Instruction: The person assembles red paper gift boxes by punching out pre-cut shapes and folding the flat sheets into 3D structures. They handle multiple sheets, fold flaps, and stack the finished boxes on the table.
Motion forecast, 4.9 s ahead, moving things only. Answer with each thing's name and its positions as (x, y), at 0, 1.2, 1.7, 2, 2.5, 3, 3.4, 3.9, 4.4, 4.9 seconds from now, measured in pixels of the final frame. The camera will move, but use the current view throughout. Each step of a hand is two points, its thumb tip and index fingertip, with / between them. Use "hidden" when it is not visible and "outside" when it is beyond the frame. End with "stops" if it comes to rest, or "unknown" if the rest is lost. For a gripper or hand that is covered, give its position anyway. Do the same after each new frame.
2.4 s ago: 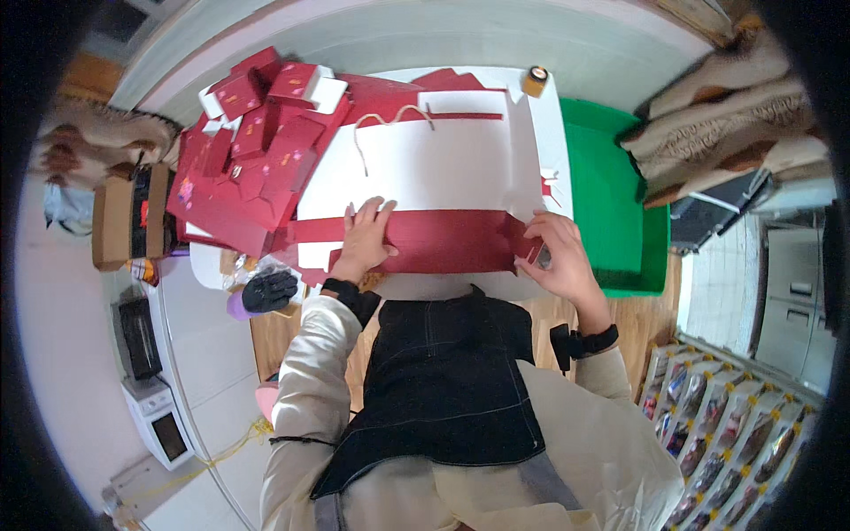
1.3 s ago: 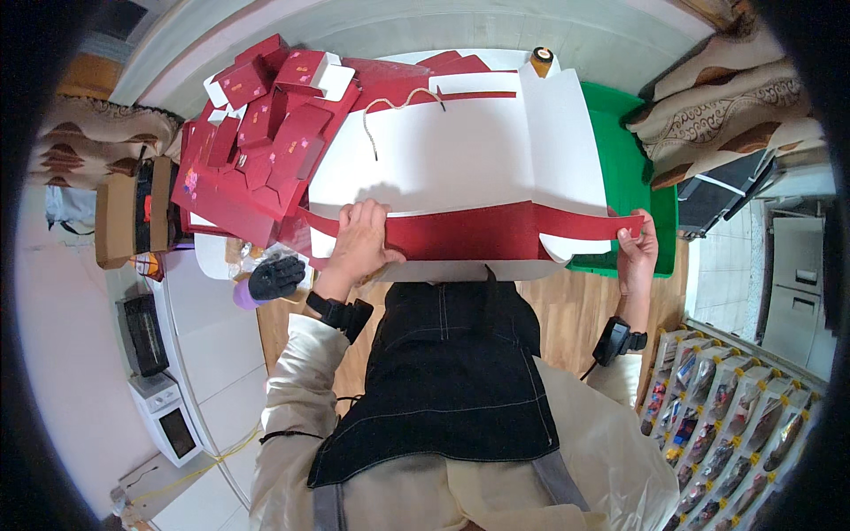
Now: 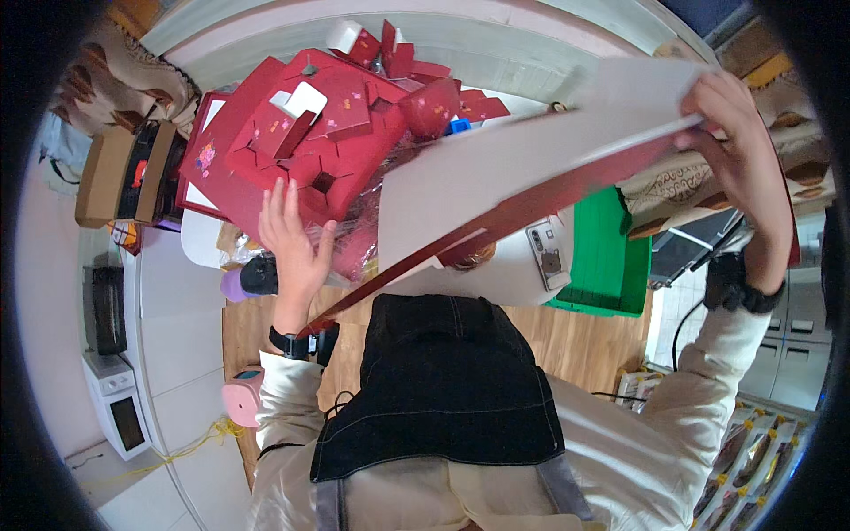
large red and white die-cut box sheet: (511, 186) (611, 301) (683, 307) (684, 285) (682, 243) (731, 271) (661, 404) (628, 446) (549, 413) (501, 406)
small red paper box with white flap: (432, 106) (432, 106) (472, 156) (452, 105) (292, 74) stops
left hand: (332, 220)/(293, 180) (346, 184)/(341, 148) (471, 191)/(452, 133) (443, 143)/(434, 81) (300, 82)/(277, 46) (453, 269)/(462, 179) (588, 445)/(673, 394) (588, 449)/(629, 405) (503, 427)/(501, 395) (472, 432)/(465, 408)
right hand: (692, 132)/(698, 108) (752, 346)/(765, 339) (780, 397)/(789, 387) unknown

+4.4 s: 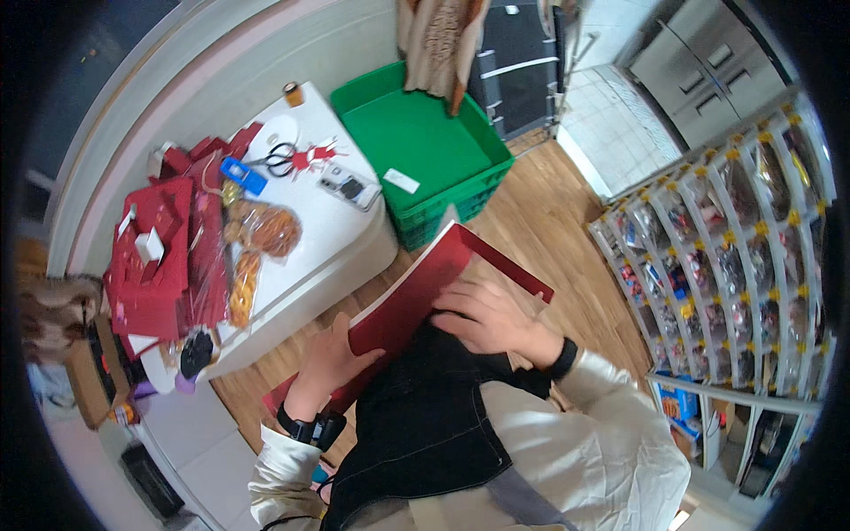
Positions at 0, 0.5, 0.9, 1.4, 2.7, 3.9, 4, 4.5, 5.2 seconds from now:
large red and white die-cut box sheet: (398, 308) (365, 333) (378, 347) (371, 363) (366, 355) (338, 329) (347, 333) (363, 369) (378, 346)
left hand: (378, 351)/(348, 322) (346, 372)/(317, 353) (340, 403)/(314, 373) (355, 405)/(356, 373) (334, 400)/(323, 373) (310, 419)/(286, 380) (326, 414)/(284, 361) (360, 417)/(338, 359) (356, 379)/(334, 337)
right hand: (448, 324)/(436, 303) (450, 248)/(433, 249) (429, 289)/(433, 293) (439, 319)/(419, 306) (425, 329)/(422, 317) (379, 253)/(384, 236) (363, 286)/(361, 264) (378, 363)/(373, 350) (347, 315)/(347, 325)

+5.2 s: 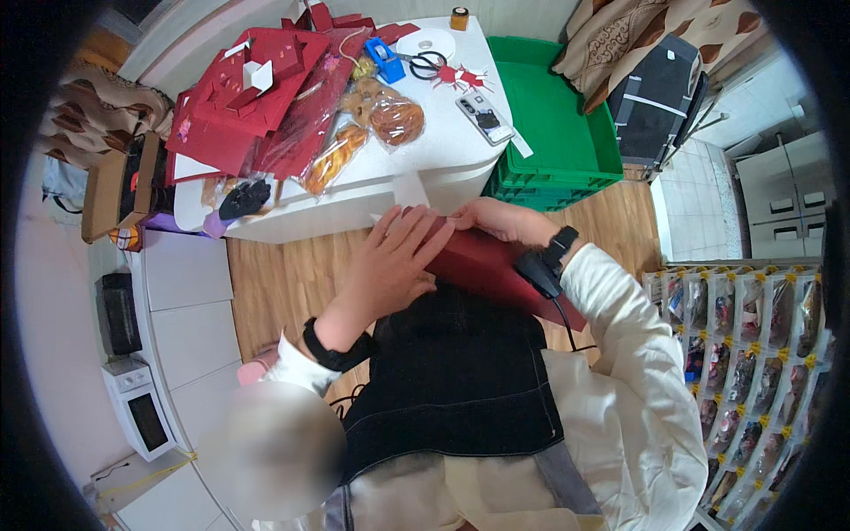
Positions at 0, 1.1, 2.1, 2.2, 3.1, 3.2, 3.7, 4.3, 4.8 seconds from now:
large red and white die-cut box sheet: (471, 263) (465, 271) (447, 264) (444, 266) (436, 258) (439, 256) (440, 265) (443, 274) (437, 266)
left hand: (436, 284)/(448, 228) (444, 288)/(445, 259) (414, 296)/(415, 246) (419, 297)/(415, 236) (396, 291)/(384, 239) (409, 283)/(401, 236) (416, 288)/(402, 262) (417, 286)/(405, 282) (406, 267)/(404, 263)
right hand: (448, 222)/(442, 232) (496, 293)/(495, 275) (479, 273)/(454, 234) (483, 273)/(454, 238) (479, 264)/(448, 231) (478, 267)/(449, 230) (469, 279)/(470, 247) (459, 275)/(470, 262) (449, 262)/(459, 249)

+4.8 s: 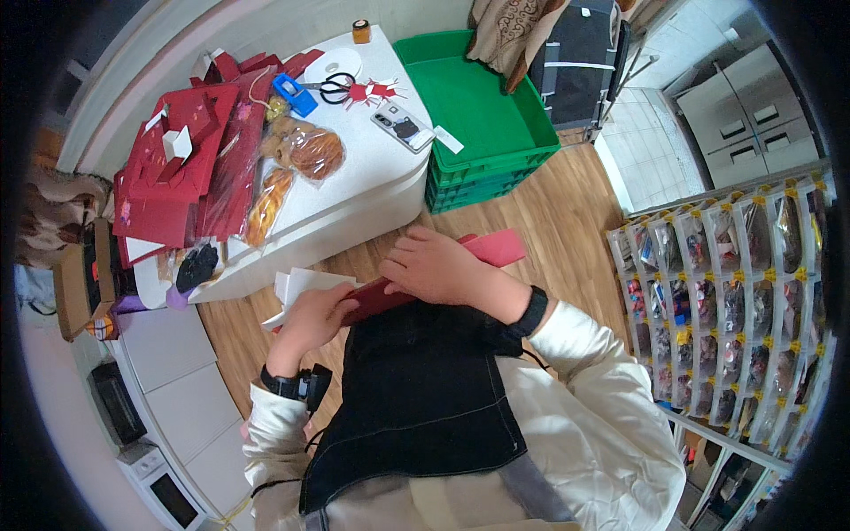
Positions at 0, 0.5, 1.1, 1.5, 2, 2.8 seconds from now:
large red and white die-cut box sheet: (381, 293) (351, 278) (350, 330) (363, 299) (390, 280) (403, 283)
left hand: (353, 302)/(351, 297) (268, 328)/(267, 310) (275, 376)/(268, 358) (274, 367)/(264, 345) (349, 310)/(337, 265) (297, 289)/(282, 281)
right hand: (390, 288)/(397, 272) (463, 235)/(443, 220) (448, 293)/(409, 299) (429, 268)/(425, 261) (430, 263)/(439, 257) (428, 268)/(442, 267)

